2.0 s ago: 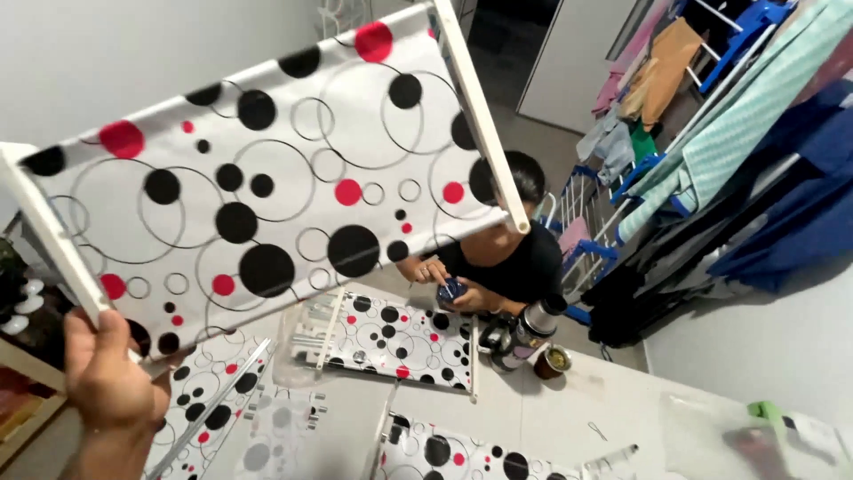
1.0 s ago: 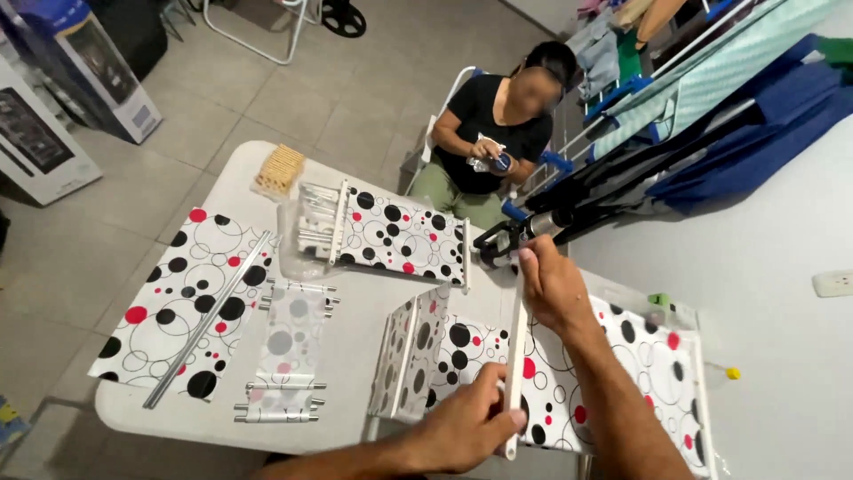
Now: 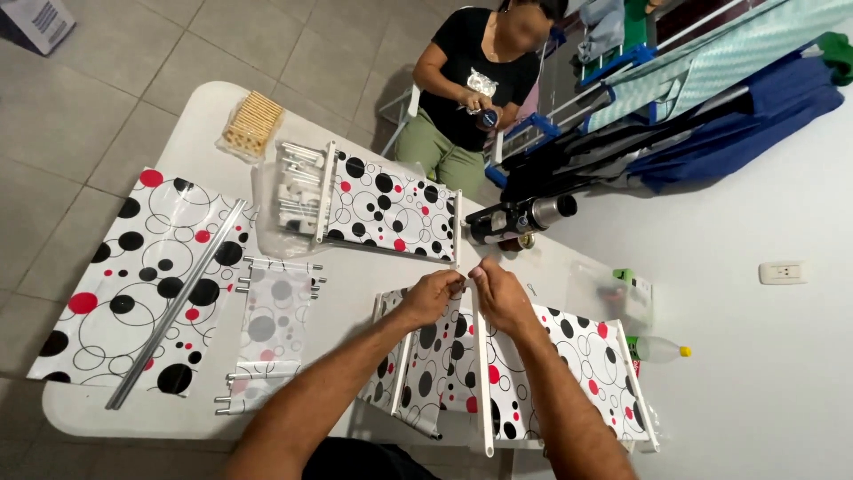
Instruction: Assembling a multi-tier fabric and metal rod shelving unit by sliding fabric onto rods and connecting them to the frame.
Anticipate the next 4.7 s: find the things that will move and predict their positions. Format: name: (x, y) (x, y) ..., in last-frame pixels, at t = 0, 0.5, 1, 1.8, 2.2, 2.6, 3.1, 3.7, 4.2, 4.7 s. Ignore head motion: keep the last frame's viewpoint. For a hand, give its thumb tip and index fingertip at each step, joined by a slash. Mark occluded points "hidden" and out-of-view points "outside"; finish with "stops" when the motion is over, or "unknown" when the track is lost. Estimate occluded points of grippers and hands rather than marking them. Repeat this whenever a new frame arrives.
polka-dot fabric shelf with white end bars: (560, 373) (543, 378) (549, 395) (537, 403) (540, 403) (537, 401) (535, 396) (545, 367) (644, 401) (593, 366)
left hand: (457, 284)/(464, 291) (451, 288)/(463, 283) (430, 449)/(442, 436) (429, 429)/(433, 432) (436, 436)/(438, 432) (437, 436)/(434, 438) (452, 453)/(425, 441) (403, 386)/(391, 378) (619, 370)/(606, 350) (602, 319)/(581, 327)
right hand: (477, 268)/(471, 277) (473, 281)/(472, 277) (472, 437)/(471, 467) (466, 415)/(454, 432) (471, 412)/(461, 430) (472, 413)/(459, 433) (468, 414)/(450, 438) outside (588, 352)/(582, 344) (575, 319)/(573, 316)

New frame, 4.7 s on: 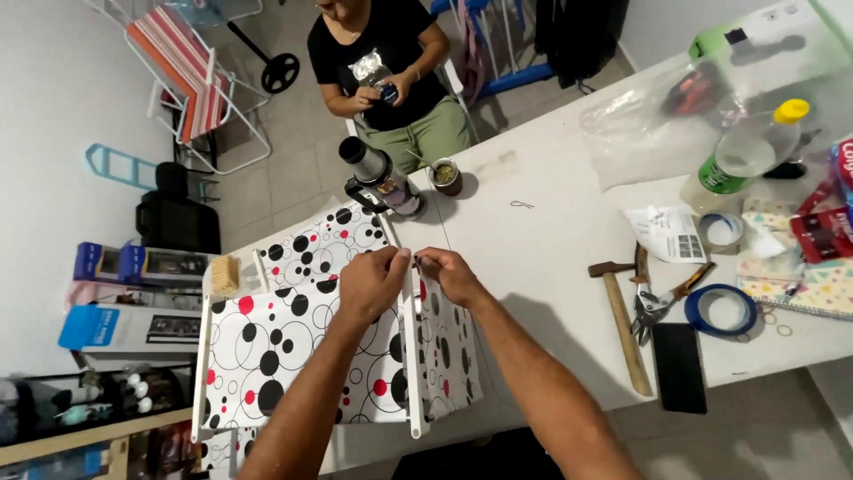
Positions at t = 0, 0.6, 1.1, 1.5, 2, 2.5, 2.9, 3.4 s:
polka-dot fabric shelf with white end bars: (307, 353) (324, 339) (325, 342) (324, 345) (340, 356) (347, 357) stops
left hand: (406, 252)/(401, 275) (407, 245)/(404, 272) (405, 247)/(402, 276) (411, 247)/(406, 277) (416, 311)/(417, 298) (448, 433)/(453, 412) (449, 429)/(451, 407) (465, 424)/(464, 403)
right hand: (423, 260)/(407, 263) (422, 258)/(409, 260) (421, 256)/(409, 262) (420, 262)/(410, 268) (464, 316)/(462, 305) (454, 429)/(448, 421) (451, 426)/(453, 420) (472, 416)/(491, 418)

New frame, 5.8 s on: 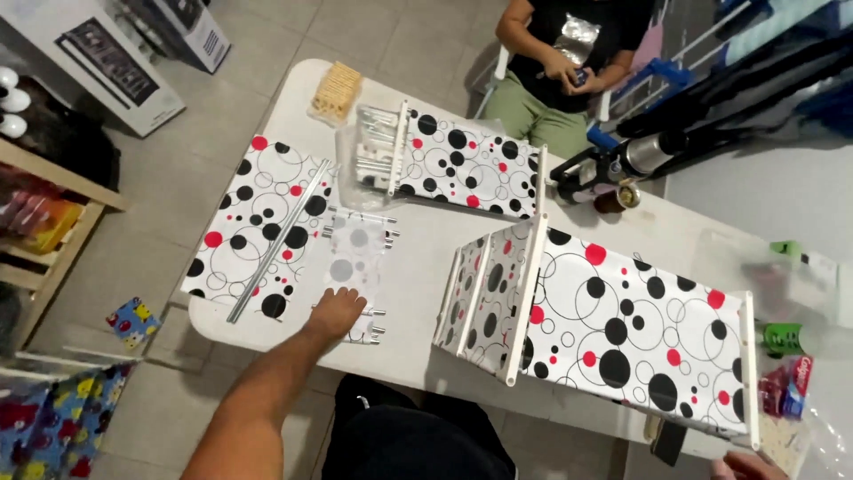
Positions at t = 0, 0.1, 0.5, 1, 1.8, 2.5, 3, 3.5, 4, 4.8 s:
polka-dot fabric side panel with short rods: (356, 267) (349, 265) (348, 263) (350, 247) (569, 309) (650, 351) (629, 360) (617, 350) (603, 340) (597, 342)
left hand: (346, 310)/(355, 307) (348, 308)/(355, 307) (337, 307)/(350, 300) (358, 269)/(357, 261) (582, 266)/(599, 244) (609, 244)/(714, 201) (627, 268)/(711, 245) (608, 256)/(680, 233) (586, 250)/(634, 232) (589, 255)/(629, 237)

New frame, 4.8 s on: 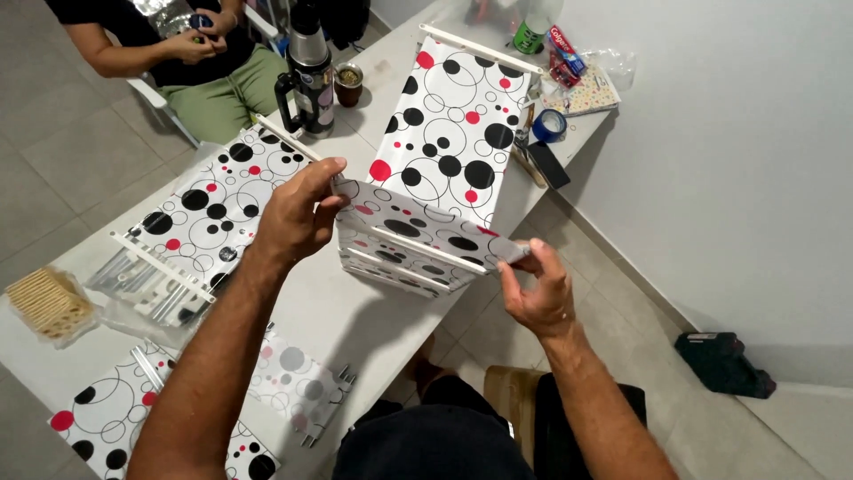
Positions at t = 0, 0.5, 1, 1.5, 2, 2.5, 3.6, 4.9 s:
polka-dot fabric side panel with short rods: (426, 229) (427, 234) (426, 229) (429, 225) (259, 247) stops
polka-dot fabric side panel with short rods: (293, 380) (293, 380) (293, 380) (293, 380) (293, 380) (287, 376) (488, 317) outside
left hand: (346, 198)/(346, 158) (345, 200)/(346, 162) (346, 199)/(348, 164) (348, 197)/(351, 162) (298, 239)/(275, 194) (246, 378)/(239, 361) (460, 328)/(455, 317) (474, 7)/(465, 2)
right hand: (500, 262)/(534, 238) (501, 261)/(537, 240) (501, 263)/(533, 241) (500, 260)/(530, 242) (511, 294)/(549, 246) (455, 330)/(467, 281) (526, 275)/(493, 237) (555, 10)/outside

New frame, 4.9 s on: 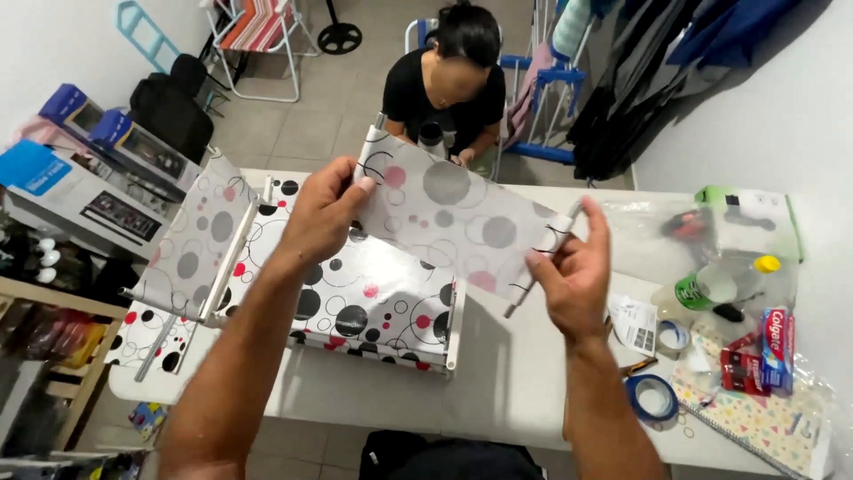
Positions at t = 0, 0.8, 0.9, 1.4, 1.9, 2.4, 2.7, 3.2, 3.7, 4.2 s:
polka-dot fabric side panel with short rods: (460, 220) (454, 240) (457, 240) (457, 241) (448, 239) (461, 255) (455, 257) (455, 254) (451, 251) (442, 258)
left hand: (371, 186)/(384, 179) (469, 179)/(488, 139) (474, 184)/(492, 146) (478, 188)/(493, 149) (465, 188)/(471, 149) (469, 200)/(484, 166) (467, 193)/(474, 165) stops
right hand: (529, 253)/(584, 196) (502, 325)/(547, 297) (496, 327)/(538, 300) (491, 321)/(530, 291) (479, 321)/(518, 293) (475, 345)/(509, 331) (465, 347)/(503, 339) (461, 346)/(494, 334) (456, 341)/(491, 326) (430, 343)/(449, 339)

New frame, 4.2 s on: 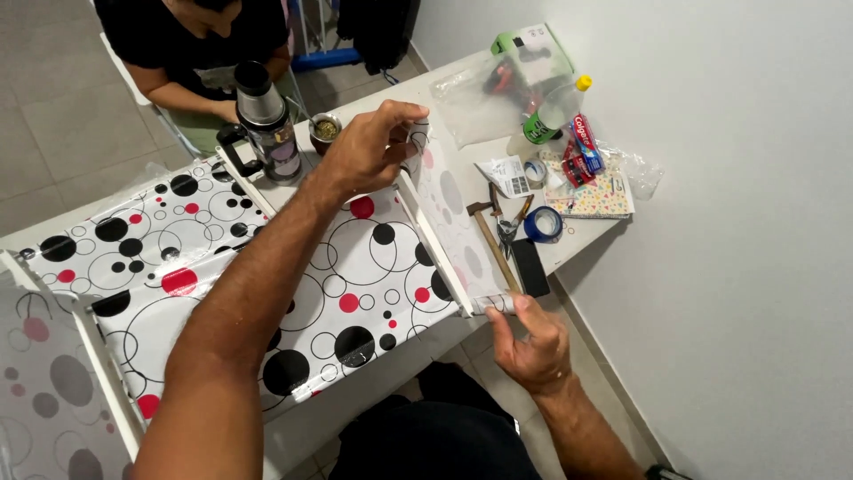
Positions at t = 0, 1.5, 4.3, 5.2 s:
polka-dot fabric shelf with white end bars: (147, 233) (147, 233) (93, 254) (97, 275)
polka-dot fabric side panel with short rods: (453, 224) (443, 234) (489, 214) (489, 214)
left hand: (414, 145)/(423, 112) (411, 105)/(441, 115) (42, 334)/(52, 330) unknown
right hand: (480, 309)/(510, 294) (479, 307)/(504, 302) (352, 404)/(354, 380) (408, 436)/(398, 438)

